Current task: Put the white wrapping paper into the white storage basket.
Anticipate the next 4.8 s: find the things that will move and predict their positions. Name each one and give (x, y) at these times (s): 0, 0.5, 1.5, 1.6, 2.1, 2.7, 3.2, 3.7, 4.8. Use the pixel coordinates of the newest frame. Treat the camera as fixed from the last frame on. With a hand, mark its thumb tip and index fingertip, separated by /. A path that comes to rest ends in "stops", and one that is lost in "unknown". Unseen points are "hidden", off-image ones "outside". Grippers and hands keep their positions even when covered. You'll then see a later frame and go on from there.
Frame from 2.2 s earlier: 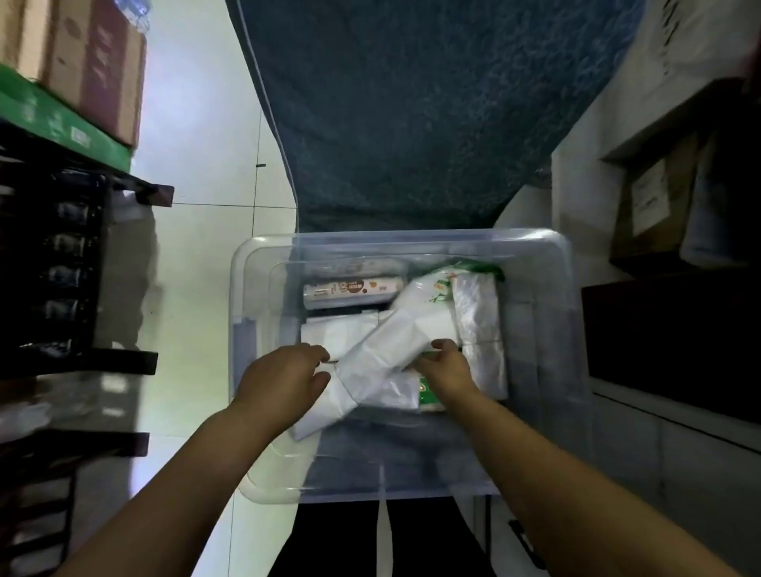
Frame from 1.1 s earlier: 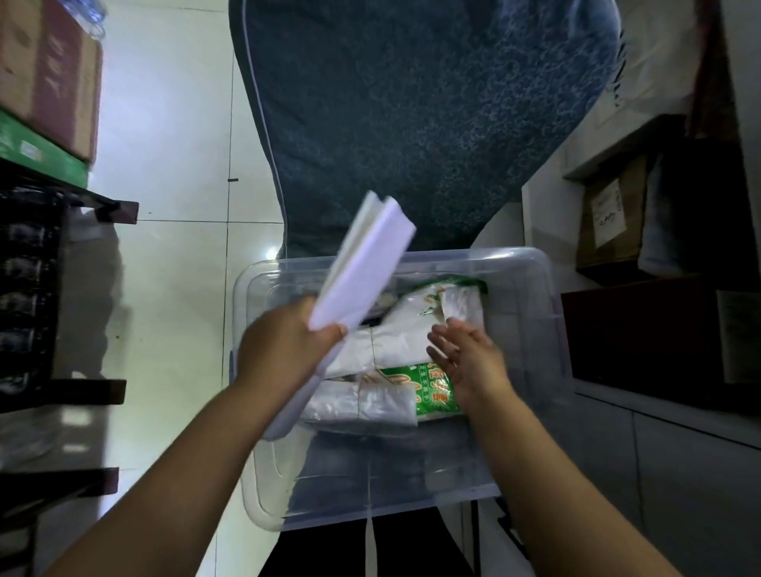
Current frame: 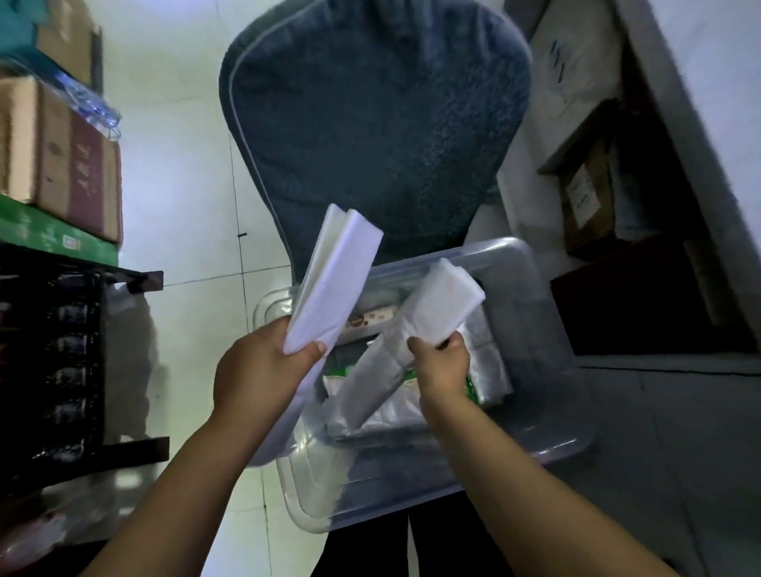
banded white bag bundle: (312, 333) (564, 359) outside outside outside outside outside outside hidden
banded white bag bundle: (404, 343) outside outside outside outside stops
left hand: (318, 336)/(303, 328) (607, 362)/(603, 350) outside outside unknown
right hand: (410, 340)/(422, 328) outside outside outside outside outside outside outside (590, 365)/(584, 363)

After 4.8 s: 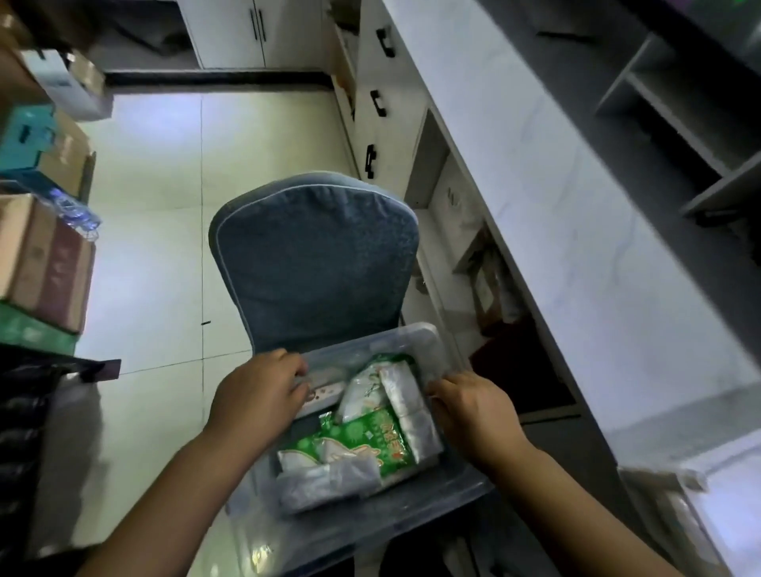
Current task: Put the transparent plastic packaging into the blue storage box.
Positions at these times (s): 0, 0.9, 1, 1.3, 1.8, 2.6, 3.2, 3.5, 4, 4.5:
banded clear bag bundle: (329, 482) (327, 479) (326, 478) (345, 461) (355, 443) (313, 426) (318, 420) (326, 399) (432, 345) (659, 506)
banded clear bag bundle: (411, 412) (411, 412) (411, 412) (411, 412) (411, 412) (406, 405) (411, 401) (414, 396) (421, 346) (619, 467)
left hand: (308, 376)/(307, 366) (282, 445)/(285, 437) (283, 448)/(286, 438) (329, 453)/(333, 426) (359, 440)/(352, 436) (318, 417)/(316, 408) (319, 403)/(315, 401) (324, 381)/(315, 398) (420, 346)/(435, 344) (646, 449)/(642, 441)
right hand: (438, 407)/(435, 406) (358, 459)/(355, 449) (353, 463)/(351, 455) (364, 446)/(364, 437) (385, 433)/(386, 419) (387, 419)/(404, 403) (421, 408)/(416, 397) (423, 405)/(414, 393) (436, 381)/(443, 341) (682, 520)/(721, 482)

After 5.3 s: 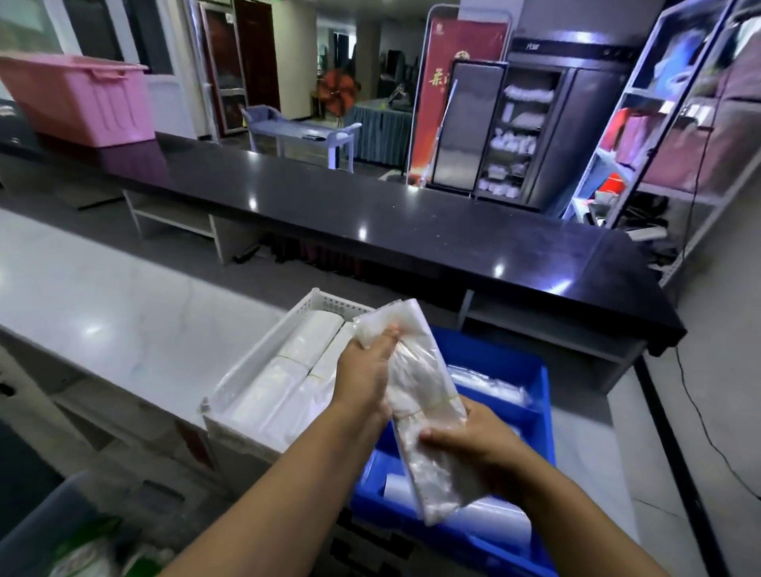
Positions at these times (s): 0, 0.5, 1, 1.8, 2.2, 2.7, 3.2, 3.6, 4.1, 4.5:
banded clear bag bundle: (414, 410) (479, 379) (528, 367) (543, 349) (484, 351) (468, 394) (470, 378) (476, 378) (484, 381) (485, 379)
banded clear bag bundle: (419, 410) (471, 391) (525, 376) (537, 358) (483, 353) (467, 396) (469, 379) (475, 377) (483, 379) (485, 374)
loose flat clear bags: (434, 424) (434, 424) (466, 422) (469, 435) (466, 433) (460, 438) (458, 426) (465, 433) (464, 434) (457, 428)
left hand: (401, 327)/(401, 332) (417, 307)/(431, 321) (457, 406)/(460, 401) (454, 422)/(457, 402) (444, 460)/(449, 439) (442, 472)/(451, 451) (447, 438)/(456, 415) (440, 413)/(447, 395) (406, 436)/(421, 417) (396, 403)/(395, 387)
right hand: (418, 441)/(419, 420) (472, 422)/(477, 404) (536, 408)/(542, 395) (540, 387)/(540, 374) (503, 386)/(503, 379) (481, 423)/(474, 409) (481, 409)/(465, 389) (492, 418)/(489, 417) (495, 419)/(495, 421) (479, 390)/(477, 390)

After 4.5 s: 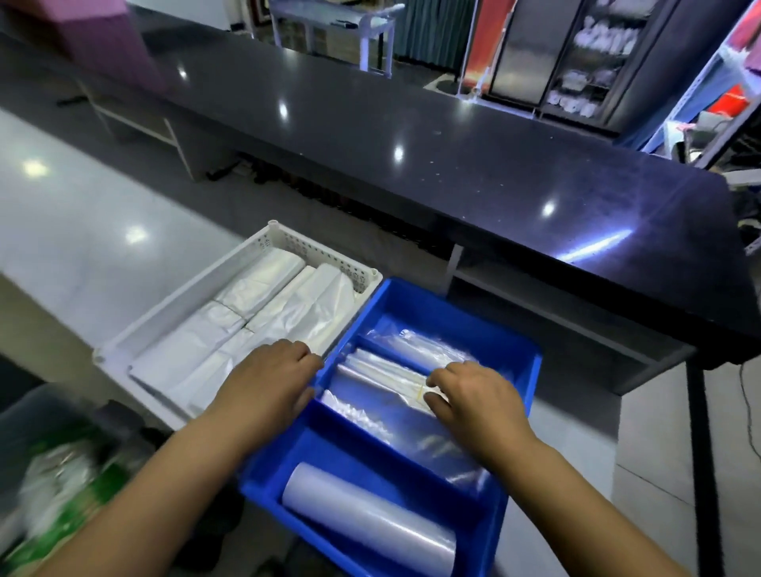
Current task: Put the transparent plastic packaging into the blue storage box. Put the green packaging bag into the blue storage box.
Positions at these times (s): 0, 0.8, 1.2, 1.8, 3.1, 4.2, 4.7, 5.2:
green disposable glove packet: hidden (74, 546) (74, 546) (74, 546) (9, 547) outside outside outside
green disposable glove packet: (53, 482) (53, 482) (53, 482) (53, 482) (53, 482) (12, 485) outside outside
left hand: (312, 387)/(319, 364) outside outside outside outside outside outside outside
right hand: (426, 386)/(430, 381) outside outside (61, 503)/(76, 497) outside outside outside outside

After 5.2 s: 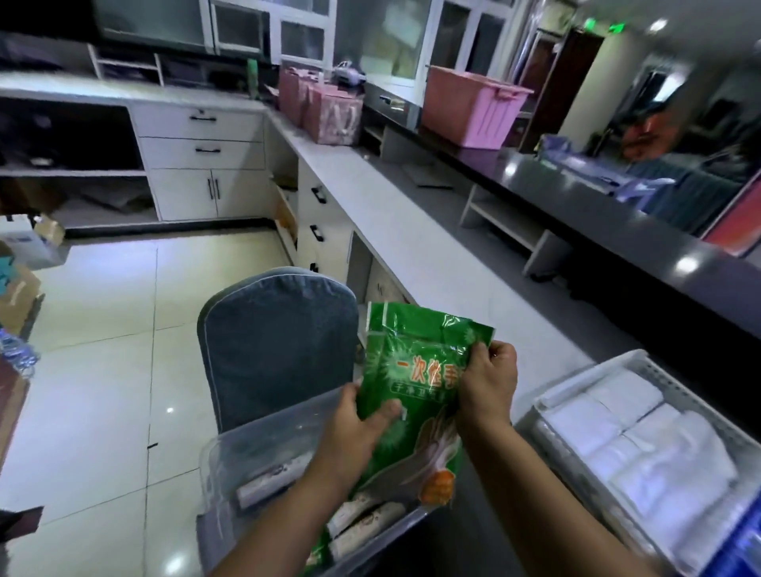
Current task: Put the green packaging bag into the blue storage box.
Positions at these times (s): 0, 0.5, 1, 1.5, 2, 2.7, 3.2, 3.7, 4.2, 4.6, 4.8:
green disposable glove packet: (410, 402) (568, 403) outside outside outside outside outside outside outside outside outside
green disposable glove packet: (419, 402) (584, 412) outside outside outside outside outside outside outside outside outside
left hand: (400, 398)/(384, 388) (583, 399)/(574, 391) outside outside outside outside outside outside outside outside outside
right hand: (482, 343)/(477, 350) (640, 417)/(646, 406) outside outside outside outside outside outside outside outside outside

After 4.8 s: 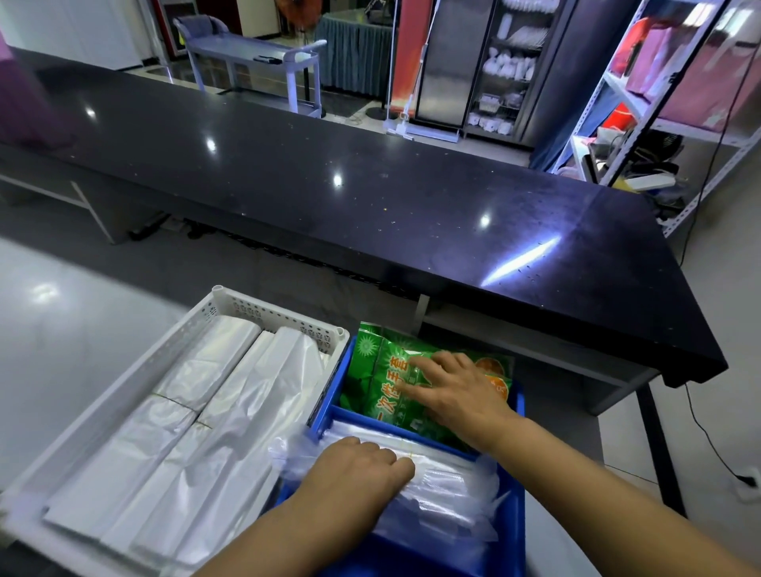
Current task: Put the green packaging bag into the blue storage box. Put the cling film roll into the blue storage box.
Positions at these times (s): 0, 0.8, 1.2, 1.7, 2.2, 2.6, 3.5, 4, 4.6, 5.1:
green disposable glove packet: (422, 387) (434, 360) (434, 360) (434, 360) (434, 360) (434, 360) (434, 360) hidden hidden hidden
green disposable glove packet: (419, 396) (433, 382) (433, 382) (433, 382) (433, 382) (433, 382) (433, 382) hidden hidden hidden
loose clear plastic gloves: (390, 473) (445, 395) (430, 418) (426, 422) (429, 425) (430, 424) (430, 424) hidden hidden hidden
left hand: (352, 542)/(375, 508) (383, 429)/(405, 411) (402, 412)/(404, 389) (389, 397)/(399, 379) (374, 444)/(394, 429) (368, 390)/(380, 372) outside outside outside outside
right hand: (431, 417)/(401, 380) (488, 406)/(483, 413) (462, 436)/(457, 425) (462, 423)/(460, 416) (466, 444)/(466, 432) (484, 412)/(483, 391) outside outside outside outside

